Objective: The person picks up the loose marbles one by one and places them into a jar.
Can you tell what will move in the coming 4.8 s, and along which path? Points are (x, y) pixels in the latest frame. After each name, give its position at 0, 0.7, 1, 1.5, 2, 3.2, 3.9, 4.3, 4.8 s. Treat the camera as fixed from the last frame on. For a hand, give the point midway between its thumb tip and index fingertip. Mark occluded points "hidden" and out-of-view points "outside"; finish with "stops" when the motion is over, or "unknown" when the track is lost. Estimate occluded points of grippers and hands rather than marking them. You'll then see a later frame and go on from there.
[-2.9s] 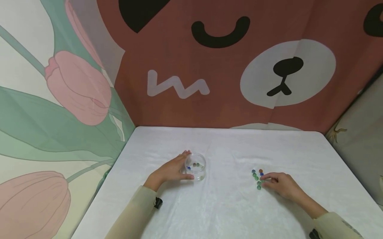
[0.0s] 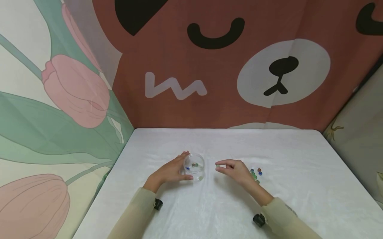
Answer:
green glass marble: (217, 166) (205, 163) (200, 162) (197, 163) hidden hidden hidden hidden hidden
right hand: (218, 167) (205, 164) (200, 163) (197, 163) (196, 162) (207, 159) (222, 159) (228, 160) (237, 163)

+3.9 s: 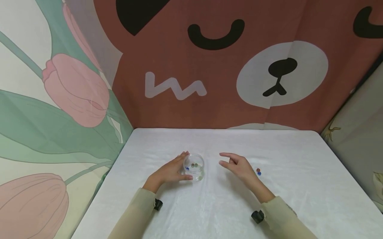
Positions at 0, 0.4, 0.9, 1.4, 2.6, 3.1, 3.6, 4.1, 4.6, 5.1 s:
teal glass marble: (256, 186) (256, 186) (256, 186) (256, 186) (256, 186) (256, 186) (256, 186) (255, 185) (249, 180) (241, 177)
right hand: (221, 159) (227, 160) (237, 163) (247, 165) (256, 188) (256, 188) (257, 187) (256, 186) (250, 181) (242, 177)

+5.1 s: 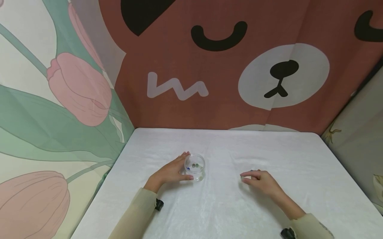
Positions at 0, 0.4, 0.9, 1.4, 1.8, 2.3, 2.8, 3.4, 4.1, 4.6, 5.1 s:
teal glass marble: (242, 177) (235, 175) (225, 172) (215, 167) (208, 165) (201, 163) (198, 163) (194, 165) (191, 166) stops
right hand: (243, 178) (236, 175) (226, 174) (216, 169) (208, 166) (200, 164) (198, 164) (198, 163) (208, 162) (220, 165) (231, 167)

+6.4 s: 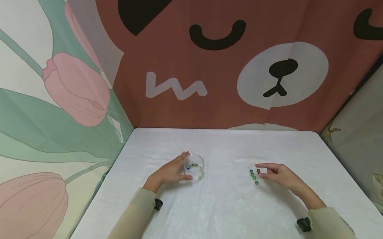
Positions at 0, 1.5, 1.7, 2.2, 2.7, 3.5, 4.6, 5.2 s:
amber glass marble: (258, 171) (259, 170) (259, 170) (258, 170) (259, 170) (256, 168) (240, 169) (231, 169)
right hand: (260, 171) (260, 171) (260, 171) (260, 172) (261, 172) (258, 169) (241, 171) (232, 170)

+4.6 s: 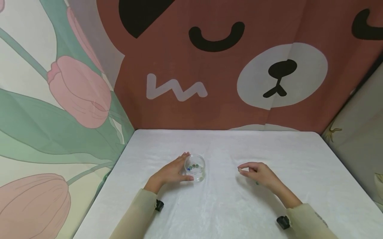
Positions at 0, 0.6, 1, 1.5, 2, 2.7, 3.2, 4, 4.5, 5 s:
amber glass marble: (240, 169) (232, 169) (226, 168) (221, 166) (214, 164) (204, 163) (200, 165) (197, 180) stops
right hand: (241, 171) (233, 170) (228, 169) (221, 167) (215, 166) (204, 165) (200, 166) (200, 164) (215, 164) (226, 168)

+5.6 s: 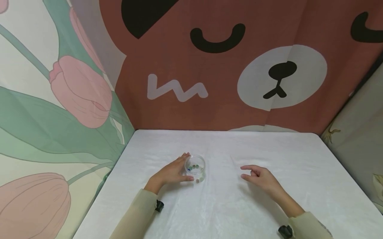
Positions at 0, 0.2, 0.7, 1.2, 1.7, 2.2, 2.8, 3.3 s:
right hand: (243, 173) (248, 174) (257, 173) (258, 174) (257, 174) (258, 175) (259, 173) (256, 171)

